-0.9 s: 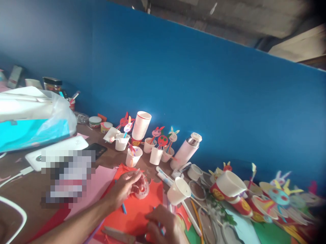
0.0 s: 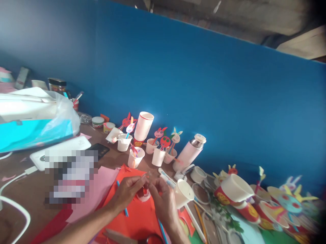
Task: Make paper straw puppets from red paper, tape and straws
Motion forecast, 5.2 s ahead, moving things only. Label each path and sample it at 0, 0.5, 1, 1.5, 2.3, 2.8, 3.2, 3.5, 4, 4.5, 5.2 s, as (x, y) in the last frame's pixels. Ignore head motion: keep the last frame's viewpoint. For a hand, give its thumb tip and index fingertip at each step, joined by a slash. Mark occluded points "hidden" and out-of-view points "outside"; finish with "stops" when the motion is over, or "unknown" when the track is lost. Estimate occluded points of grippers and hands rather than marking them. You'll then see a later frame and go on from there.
left hand: (147, 176)/(147, 189) (148, 179)/(145, 192) (148, 180)/(147, 185) (148, 180)/(144, 185) (131, 161)/(129, 166) (127, 159)/(125, 163) (125, 160)/(123, 161) (125, 159)/(123, 162) (126, 160)/(124, 164) (129, 160)/(128, 164) (131, 162)/(130, 166)
right hand: (149, 181)/(149, 191) (149, 183)/(149, 193) (150, 185)/(150, 193) (151, 187)/(152, 195) (137, 190)/(133, 193) (132, 195)/(128, 196) (140, 173)/(138, 176) (137, 166)/(137, 168) (135, 166)/(136, 167) (136, 166)/(135, 168) (136, 165)/(132, 168)

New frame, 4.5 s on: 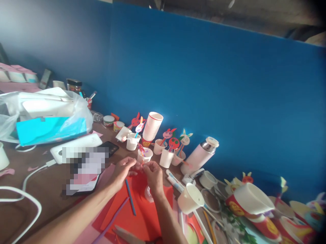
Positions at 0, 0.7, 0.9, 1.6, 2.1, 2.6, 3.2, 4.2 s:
left hand: (138, 160)/(137, 164) (140, 162)/(138, 166) (142, 162)/(139, 165) (141, 165)/(136, 166) (141, 166)/(137, 166) (140, 164)/(139, 168) (140, 167)/(139, 172) (141, 166)/(141, 169)

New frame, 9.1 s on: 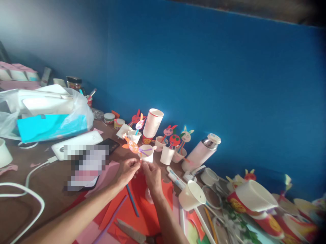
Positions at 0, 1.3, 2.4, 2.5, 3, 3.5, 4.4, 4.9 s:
right hand: (144, 162)/(141, 171) (143, 166)/(140, 171) (142, 168)/(137, 168) (142, 169)/(135, 168) (142, 167)/(136, 166) (142, 164)/(139, 170) (142, 164)/(137, 169) (161, 156)/(159, 154)

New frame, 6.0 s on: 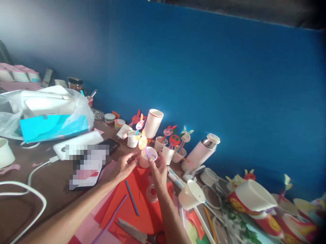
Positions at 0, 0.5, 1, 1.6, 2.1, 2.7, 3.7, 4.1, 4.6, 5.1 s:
paper cup with red puppet on purple straws: (148, 158) (150, 157) (143, 153) (146, 158) (147, 158) (143, 157) stops
left hand: (138, 160)/(139, 154) (141, 164)/(141, 156) (144, 160)/(145, 151) (140, 164)/(145, 154) (145, 166)/(145, 158) (146, 165)/(147, 160) (143, 162)/(143, 159) (144, 164)/(141, 159) (144, 162)/(140, 155) (144, 165)/(142, 153)
right hand: (151, 158)/(159, 152) (156, 155)/(162, 153) (157, 156)/(157, 153) (145, 161)/(150, 150) (144, 162)/(151, 155) (154, 155)/(149, 166) (150, 165)/(149, 170) (149, 165)/(148, 169) (154, 158)/(152, 165) (142, 161)/(154, 149)

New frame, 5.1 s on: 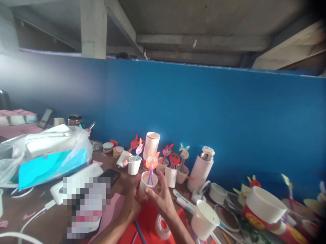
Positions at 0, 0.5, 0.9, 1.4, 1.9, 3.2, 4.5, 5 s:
paper cup with red puppet on purple straws: (148, 185) (157, 179) (155, 176) (155, 177) (155, 185) (151, 196) (154, 199) (154, 198)
left hand: (150, 192)/(146, 178) (146, 190)/(143, 180) (145, 190)/(143, 181) (145, 191)/(143, 182) (142, 181)/(142, 178) (146, 184)/(141, 190) (146, 189)/(141, 189) (148, 188)/(142, 189)
right hand: (147, 188)/(157, 172) (159, 178)/(168, 168) (157, 178)/(163, 164) (156, 179)/(160, 166) (157, 187)/(163, 172) (163, 199)/(163, 203) (165, 203)/(163, 211) (167, 202)/(168, 211)

